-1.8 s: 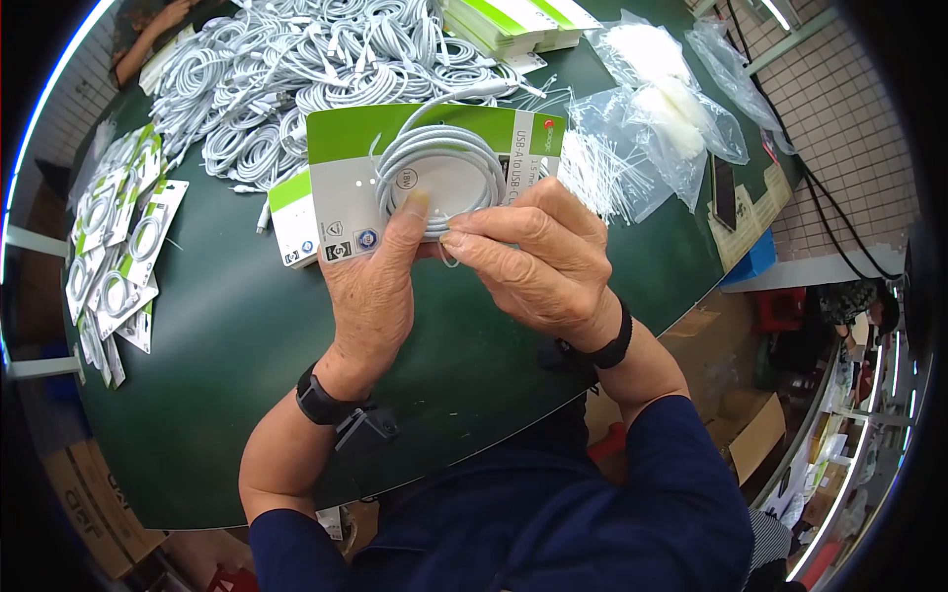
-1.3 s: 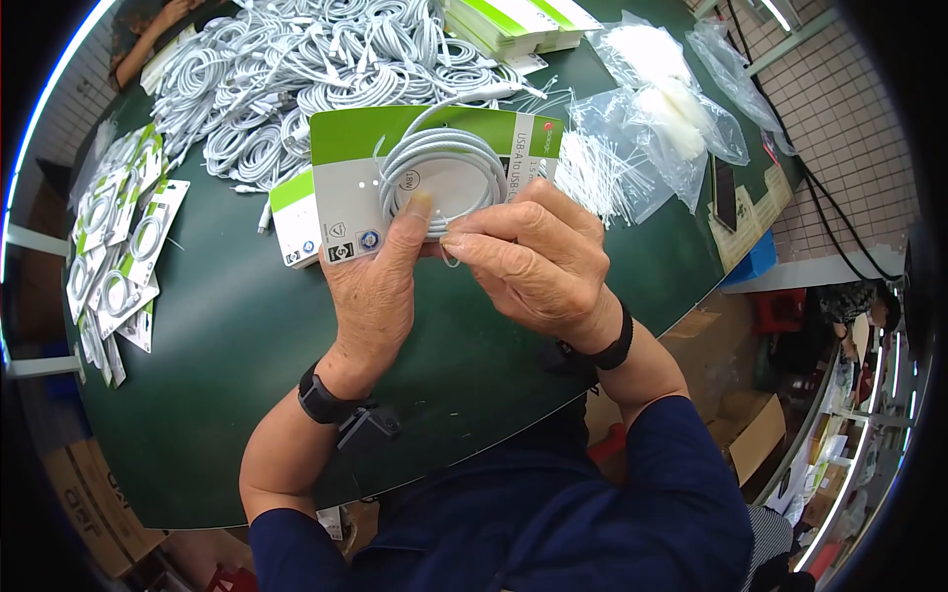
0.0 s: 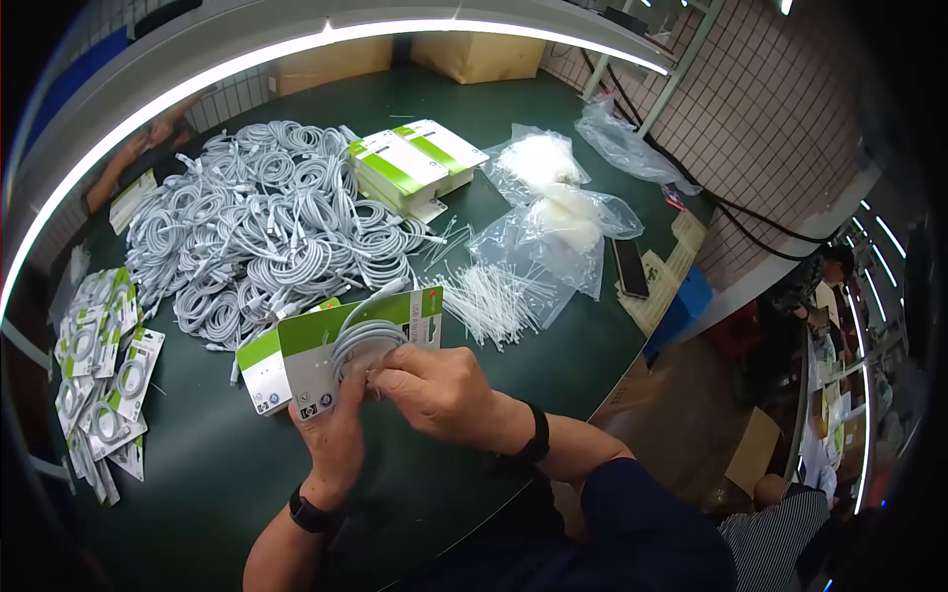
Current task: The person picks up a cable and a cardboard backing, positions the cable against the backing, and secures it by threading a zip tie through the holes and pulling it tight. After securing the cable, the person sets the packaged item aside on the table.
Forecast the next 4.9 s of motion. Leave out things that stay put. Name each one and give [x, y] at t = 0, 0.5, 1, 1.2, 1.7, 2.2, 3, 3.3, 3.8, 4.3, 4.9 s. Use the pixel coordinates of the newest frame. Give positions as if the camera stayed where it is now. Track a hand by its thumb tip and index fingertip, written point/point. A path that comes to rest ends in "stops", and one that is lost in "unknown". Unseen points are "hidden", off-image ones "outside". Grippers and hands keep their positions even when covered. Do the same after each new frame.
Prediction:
green and white cardboard backing: [363, 349] [357, 344] [395, 365] [396, 366] [401, 370] [401, 371] [402, 368] stops
coiled white USB cable: [369, 357] [360, 348] [398, 375] [399, 376] [404, 379] [405, 380] [393, 369] [394, 357] [386, 355] [394, 358] [391, 374]
white zip tie: [375, 394] [367, 390] [391, 416] [394, 416] [394, 419] [395, 420] [388, 401] hidden hidden hidden hidden
left hand: [354, 371]/[343, 354] [343, 364]/[330, 338] [377, 384]/[355, 337] [376, 383]/[354, 338] [381, 387]/[359, 338] [383, 386]/[357, 338] [385, 381]/[363, 344] [393, 382]/[372, 346] [390, 385]/[367, 351] [385, 374]/[374, 347] [390, 383]/[369, 352]
right hand: [383, 387]/[378, 378] [417, 342]/[421, 334] [444, 377]/[419, 354] [445, 374]/[420, 365] [445, 366]/[421, 351] [442, 365]/[420, 353] [410, 385]/[398, 333] [415, 395]/[388, 359] [409, 394]/[387, 364] [402, 374]/[392, 352] [408, 331]/[410, 333]

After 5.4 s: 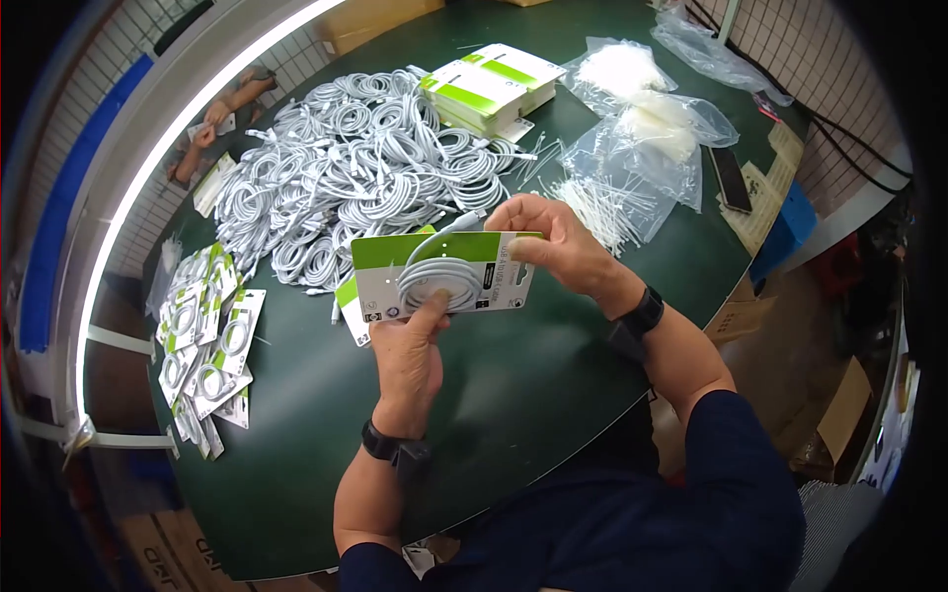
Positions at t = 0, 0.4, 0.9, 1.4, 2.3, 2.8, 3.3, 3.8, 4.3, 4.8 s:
green and white cardboard backing: [447, 274] [450, 288] [453, 323] [442, 324] [442, 324] [451, 321] [464, 323] [475, 325] [491, 315] [476, 321]
coiled white USB cable: [440, 286] [447, 297] [450, 337] [440, 333] [446, 331] [448, 330] [460, 332] [471, 334] [488, 323] [474, 328]
white zip tie: hidden hidden hidden [437, 305] [439, 304] [440, 304] [450, 303] [460, 303] [475, 292] [459, 300]
left hand: [444, 295]/[420, 270] [397, 327]/[363, 297] [430, 347]/[417, 299] [424, 342]/[422, 310] [428, 339]/[426, 330] [427, 341]/[424, 332] unknown
right hand: [511, 228]/[497, 224] [488, 275]/[490, 253] [482, 313]/[475, 290] [466, 315]/[457, 304] [468, 316]/[462, 307] [495, 257]/[497, 243] [555, 222]/[561, 217] [563, 212]/[564, 214] [565, 203]/[568, 204] [562, 199]/[563, 197]

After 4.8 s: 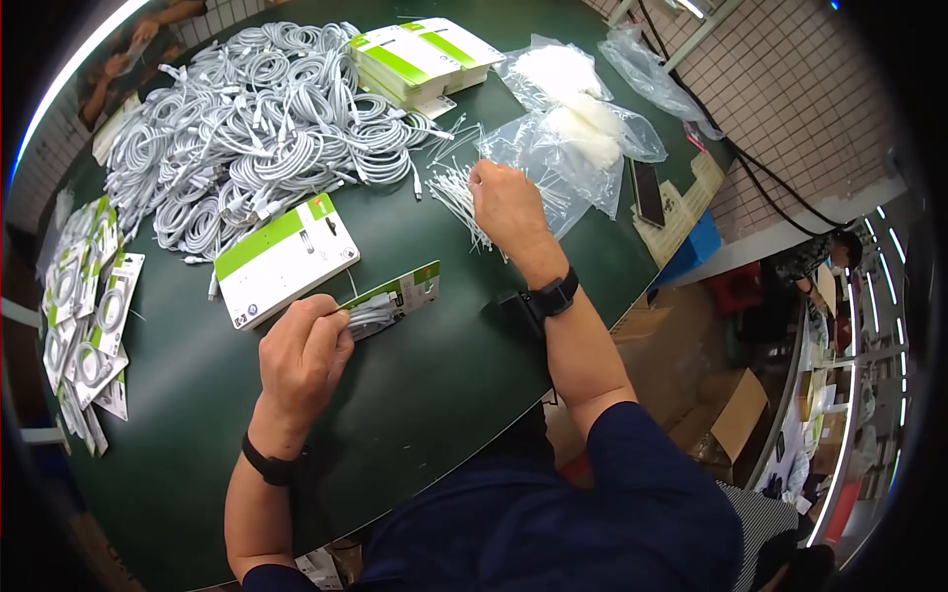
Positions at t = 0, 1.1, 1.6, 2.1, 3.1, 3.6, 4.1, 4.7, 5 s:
green and white cardboard backing: [370, 308] [392, 323] [403, 326] stops
coiled white USB cable: [367, 317] [388, 332] [395, 336] stops
white zip tie: [353, 283] [377, 293] [382, 297] [383, 304] [386, 316] [388, 316] hidden hidden hidden
white zip tie: hidden [484, 147] [399, 239] [382, 264] [370, 279] [369, 277] [370, 277] [377, 301] [388, 336]
left hand: [339, 326]/[340, 318] [356, 339]/[359, 336] [365, 346]/[369, 335] stops
right hand: [475, 184]/[476, 182] [470, 166]/[470, 168] [395, 240]/[400, 248] [374, 267]/[382, 276] [366, 292]/[378, 297] [365, 296]/[374, 298] [366, 294]/[375, 296] [371, 309]/[369, 304] [375, 308]/[374, 311]

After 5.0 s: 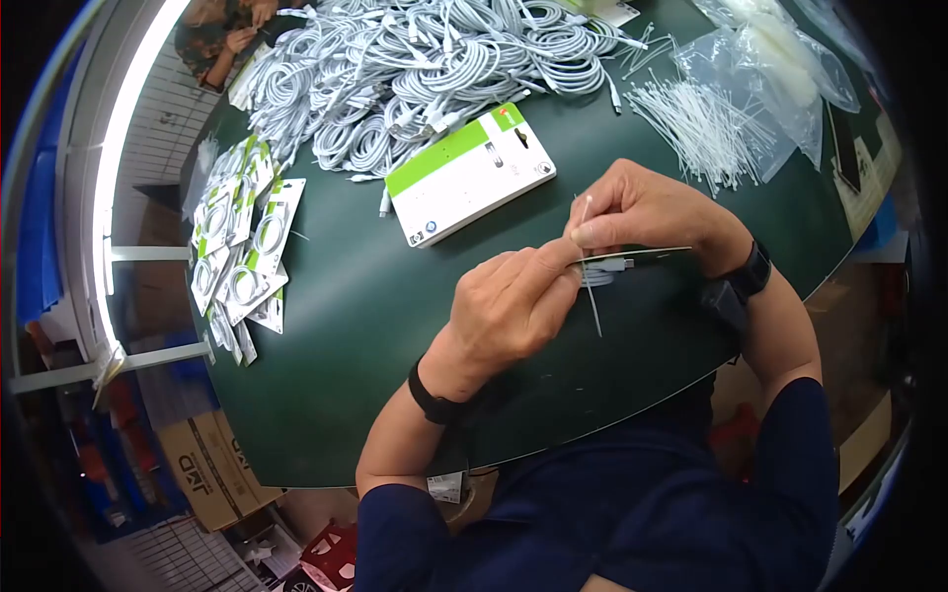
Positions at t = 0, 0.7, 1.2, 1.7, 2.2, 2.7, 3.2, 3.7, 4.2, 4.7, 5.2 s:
green and white cardboard backing: [600, 260] [595, 263] [586, 279] [580, 279] [582, 285] [581, 288] [577, 290] [579, 291] [572, 285] [570, 275] [563, 273]
coiled white USB cable: [595, 275] [595, 276] [570, 294] [566, 285] [568, 290] [571, 292] [570, 293] [571, 294] [562, 291] [556, 285] [551, 282]
white zip tie: [585, 269] [589, 281] [553, 217] [548, 225] [546, 240] [550, 237] [541, 216] [548, 218] [556, 251] [578, 293] [550, 251]
left hand: [561, 279]/[566, 273] [562, 281]/[567, 278] [545, 279]/[548, 258] [539, 269]/[541, 249] [547, 269]/[546, 256] [550, 271]/[551, 260] [545, 274]/[548, 260] [546, 274]/[549, 259] [539, 266]/[540, 251] [530, 262]/[544, 238] [524, 260]/[538, 237]
right hand: [574, 236]/[572, 239] [577, 253]/[571, 252] [602, 166]/[594, 157] [558, 245]/[558, 228] [546, 231]/[548, 226] [545, 219]/[547, 215] [549, 223]/[546, 213] [553, 227]/[550, 218] [554, 234]/[528, 231] [575, 280]/[543, 278] [576, 277]/[552, 276]

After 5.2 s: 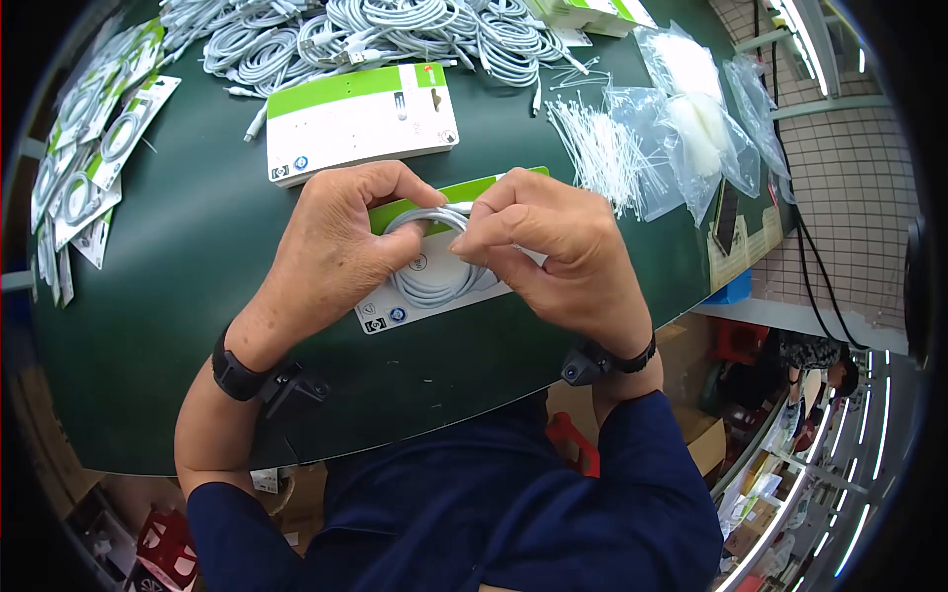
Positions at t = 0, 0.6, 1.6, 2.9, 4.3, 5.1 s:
green and white cardboard backing: [452, 249] hidden [446, 254] [470, 259] [469, 229] [440, 157]
coiled white USB cable: [436, 256] hidden [425, 262] [437, 272] [432, 249] [421, 187]
white zip tie: [456, 219] [445, 228] [434, 226] [434, 227] [416, 217] [379, 149]
right hand: [474, 256]/[456, 247] [459, 241]/[477, 245] [457, 252]/[451, 252] [487, 233]/[445, 189] [488, 198]/[479, 187] [452, 185]/[433, 164]

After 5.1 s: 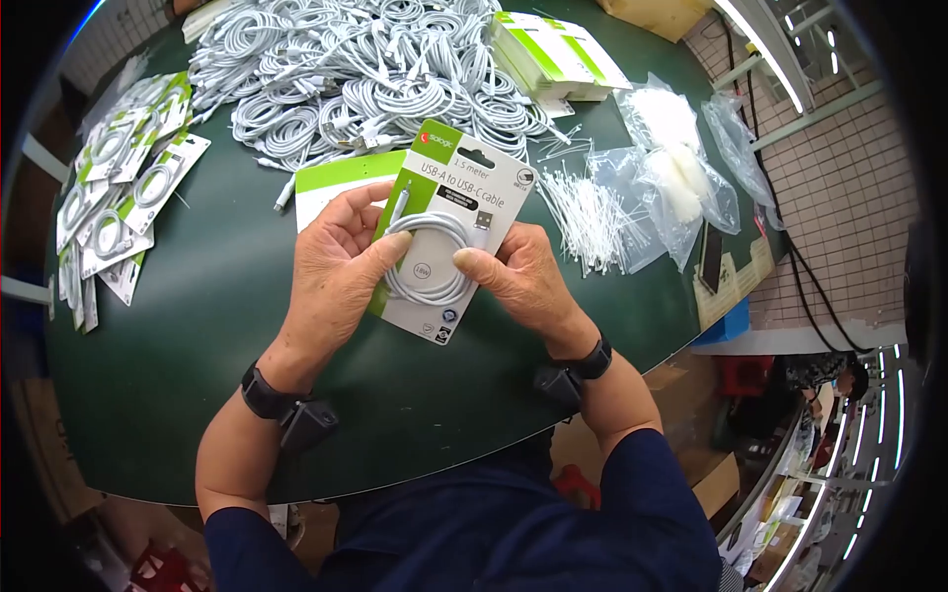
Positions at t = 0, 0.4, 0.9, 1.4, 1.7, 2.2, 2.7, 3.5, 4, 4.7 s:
green and white cardboard backing: [444, 234] [434, 241] [431, 246] [441, 250] [440, 250] [459, 217] [470, 216] [458, 211] [454, 203] [457, 182]
coiled white USB cable: [430, 259] [422, 267] [424, 275] [432, 274] [429, 275] [442, 234] [448, 231] [440, 224] [438, 220] [436, 190]
white zip tie: [396, 228] hidden hidden hidden hidden hidden hidden hidden hidden [446, 146]
left hand: [408, 240]/[401, 192] [421, 253]/[436, 214] [427, 255]/[439, 235] [434, 254]/[448, 237] [435, 252]/[446, 233] [439, 261]/[440, 212] [443, 279]/[441, 256] [435, 267]/[442, 244] [431, 267]/[437, 233] [412, 208]/[393, 166]
right hand: [454, 258]/[438, 239] [443, 271]/[425, 249] [440, 274]/[424, 260] [445, 254]/[428, 248] [462, 234]/[440, 245] [466, 221]/[454, 221] [488, 217]/[462, 219] [479, 218]/[459, 223] [484, 213]/[465, 212] [522, 220]/[519, 176]

